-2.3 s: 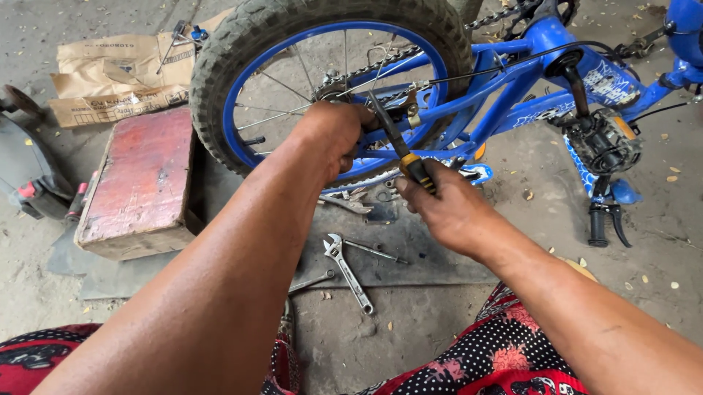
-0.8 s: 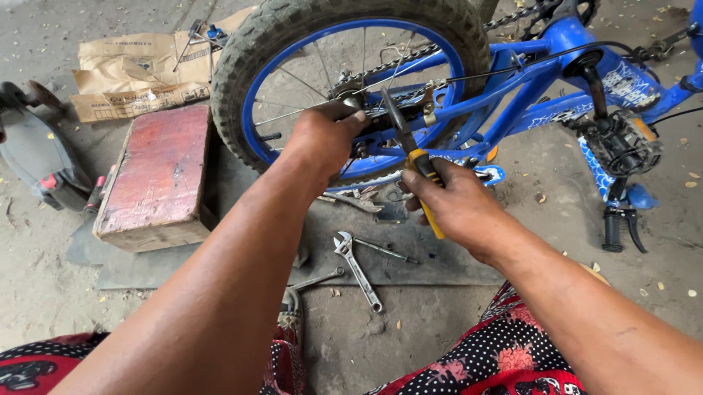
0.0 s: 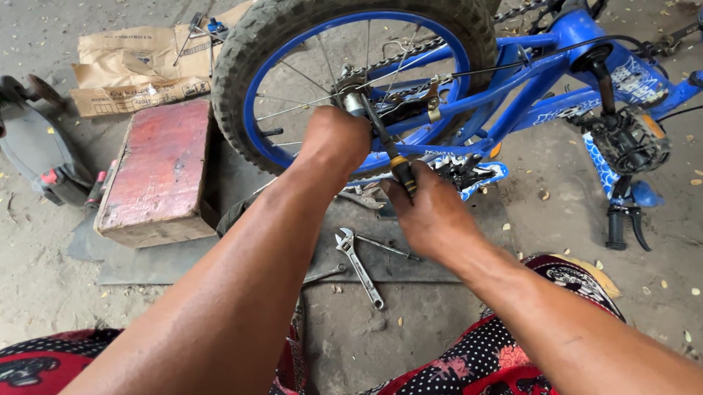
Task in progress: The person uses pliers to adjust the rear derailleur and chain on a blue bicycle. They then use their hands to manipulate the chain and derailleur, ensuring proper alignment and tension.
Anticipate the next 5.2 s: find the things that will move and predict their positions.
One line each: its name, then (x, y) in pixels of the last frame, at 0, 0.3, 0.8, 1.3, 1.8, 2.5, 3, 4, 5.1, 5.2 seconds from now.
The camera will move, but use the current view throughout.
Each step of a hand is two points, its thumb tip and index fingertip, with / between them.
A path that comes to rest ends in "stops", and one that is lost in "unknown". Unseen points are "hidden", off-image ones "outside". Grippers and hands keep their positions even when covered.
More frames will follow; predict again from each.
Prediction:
yellow and black needle-nose pliers: (397, 160) (405, 156) (403, 156) (414, 152) (418, 149) (426, 147) (430, 149) (424, 141) (424, 155) (421, 154)
thin steel brake cable: (395, 76) (400, 77) (404, 79) (414, 83) (423, 80) (425, 79) (430, 78) (434, 79) (427, 83) (424, 81)
left hand: (366, 127)/(361, 138) (367, 123)/(364, 139) (365, 117)/(358, 137) (362, 103)/(354, 125) (376, 96)/(379, 116) (379, 107)/(381, 126) (379, 104)/(372, 108) (391, 95)/(394, 109) (384, 107)/(385, 117) (383, 104)/(385, 109)
right hand: (385, 184)/(401, 176) (400, 170)/(391, 174) (394, 176)/(391, 184) (404, 172)/(405, 182) (414, 165)/(404, 165) (419, 164)/(413, 170) (418, 169)/(417, 176) (420, 156)/(408, 155) (418, 171)/(408, 174) (419, 170)/(406, 174)

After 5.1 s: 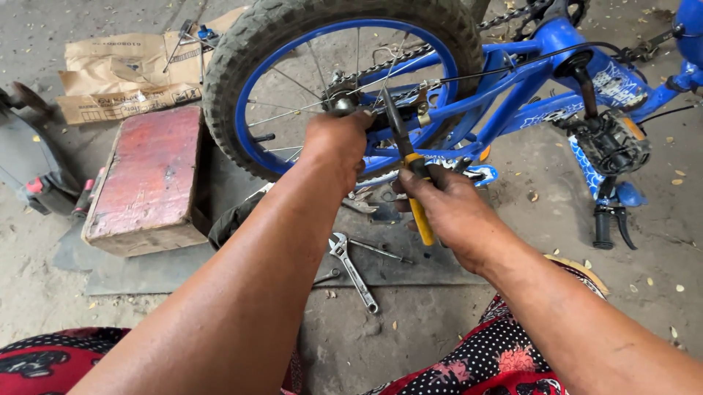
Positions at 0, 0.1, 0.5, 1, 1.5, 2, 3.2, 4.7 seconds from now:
left hand: (370, 111)/(372, 121) (369, 109)/(371, 113) (375, 115)/(358, 125) (369, 111)/(356, 123) (366, 113)/(364, 127) (367, 117)/(352, 125) (377, 103)/(385, 112) (368, 103)/(361, 102)
right hand: (406, 173)/(396, 176) (407, 172)/(394, 176) (405, 165)/(394, 166) (405, 164)/(397, 166) (400, 160)/(395, 176) (412, 166)/(403, 160) (412, 171)/(399, 168) (403, 166)/(396, 166)

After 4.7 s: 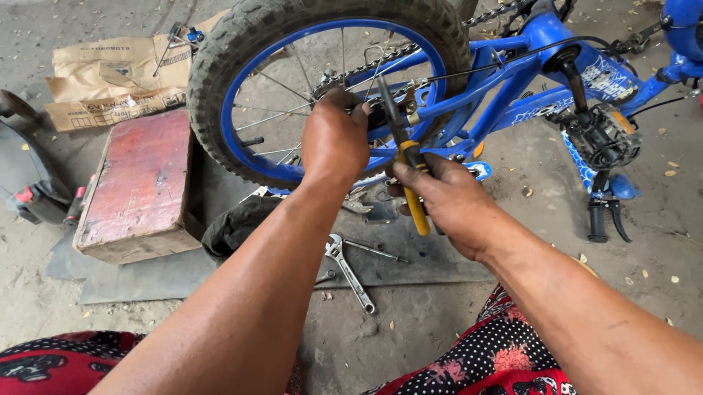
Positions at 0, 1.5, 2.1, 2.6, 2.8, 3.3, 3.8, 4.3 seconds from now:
yellow and black needle-nose pliers: (405, 145) (386, 152) (390, 148) (389, 147) (388, 149) (384, 150) (384, 148) (394, 153)
thin steel brake cable: (408, 84) (392, 84) stops
left hand: (364, 104)/(358, 103) (355, 106)/(357, 121) (355, 106)/(356, 121) (353, 103)/(357, 115) (355, 102)/(355, 112) (355, 106)/(355, 110) (357, 106)/(351, 111) (354, 106)/(349, 114)
right hand: (400, 167)/(393, 167) (376, 174)/(373, 179) (387, 169)/(380, 167) (386, 167)/(376, 166) (392, 165)/(370, 164) (381, 173)/(373, 167) (376, 158)/(374, 173) (387, 165)/(385, 173)

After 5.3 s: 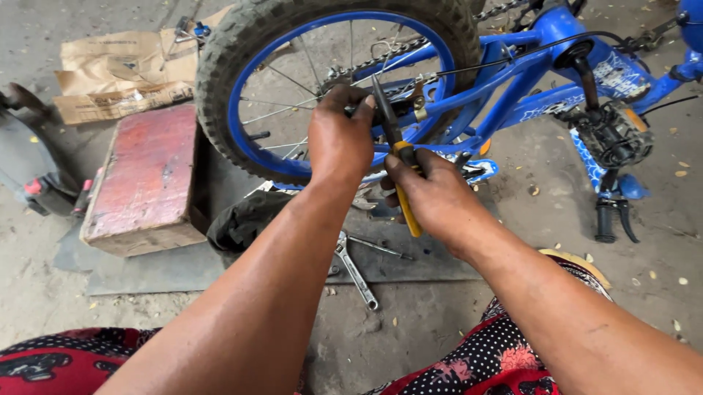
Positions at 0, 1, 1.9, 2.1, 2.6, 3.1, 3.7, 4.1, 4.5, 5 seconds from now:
yellow and black needle-nose pliers: (399, 145) (404, 152) (416, 170) (420, 177) (421, 210) (405, 173) (382, 166) stops
small metal coil spring: hidden hidden hidden hidden hidden hidden (362, 193) (353, 194) (351, 179) (348, 155)
thin steel brake cable: (402, 82) (408, 84) (396, 89) (393, 88) (372, 123) stops
left hand: (371, 101)/(365, 101) (371, 108)/(374, 116) (362, 88)/(361, 89) (343, 95)/(336, 97) (382, 181)/(389, 181) (382, 186)/(385, 189) (346, 170)/(358, 161) (324, 179)/(333, 169) (323, 156)/(338, 166) (323, 150)/(337, 163)
right hand: (391, 161)/(387, 169) (407, 166)/(391, 168) (408, 187)/(403, 179) (414, 193)/(406, 186) (417, 201)/(409, 217) (397, 174)/(405, 196) (388, 154)/(390, 150) (352, 197)/(356, 188) (355, 174)/(353, 180) (366, 153)/(361, 157)

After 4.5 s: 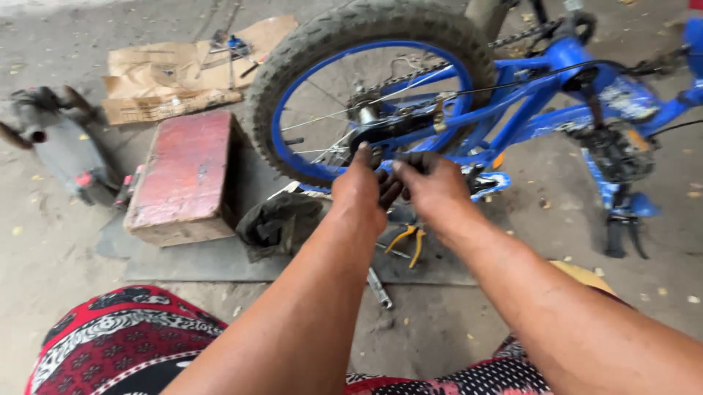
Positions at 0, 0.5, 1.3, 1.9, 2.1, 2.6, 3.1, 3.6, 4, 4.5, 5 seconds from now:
small metal coil spring: (391, 171) (391, 147) hidden hidden hidden hidden (385, 113) (384, 119) (390, 116) (396, 109) (414, 111)
thin steel brake cable: (412, 105) (412, 105) (436, 69) (436, 86) (429, 89) (449, 62) (444, 70) (449, 67) (449, 74) (453, 76) (460, 79)
left hand: (366, 145)/(380, 157) (366, 140)/(379, 154) (350, 104)/(367, 111) (356, 90)/(372, 105) (363, 87)/(380, 101) (365, 108)/(385, 117) (374, 113)/(390, 118) (367, 117)/(383, 127) (369, 114)/(386, 124) (375, 103)/(391, 108) (389, 102)/(404, 105)
right hand: (396, 165)/(392, 172) (409, 145)/(403, 149) (434, 83)/(421, 98) (453, 79)/(430, 100) (459, 76)/(434, 96) (432, 98)/(420, 106) (433, 103)/(425, 109) (441, 93)/(432, 96) (439, 105)/(428, 110) (441, 107)/(431, 111) (450, 111)/(446, 115)

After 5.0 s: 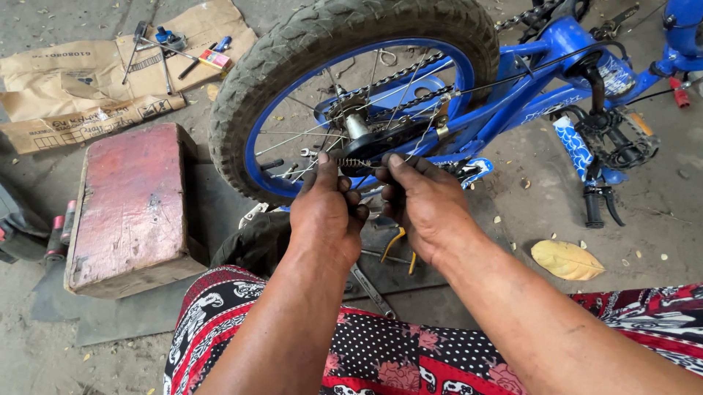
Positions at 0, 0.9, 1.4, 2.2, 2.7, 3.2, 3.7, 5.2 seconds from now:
small metal coil spring: (353, 162) (362, 164) (367, 166) (372, 162) (377, 166) (373, 160) (382, 157) hidden
thin steel brake cable: (413, 151) (412, 150) (415, 150) (418, 146) (420, 144) (417, 143) (418, 136) (421, 114)
left hand: (322, 157)/(339, 155) (336, 160)/(352, 165) (345, 164)/(354, 163) (355, 150)/(366, 166) (361, 157)/(367, 165) (357, 154)/(367, 163) (369, 156)/(376, 163) (331, 140)/(350, 152)
right hand: (392, 160)/(387, 162) (390, 161)/(392, 167) (392, 163)/(396, 166) (393, 163)/(394, 170) (404, 159)/(407, 166) (403, 155)/(401, 164) (399, 152)/(399, 157) (400, 120)/(400, 139)

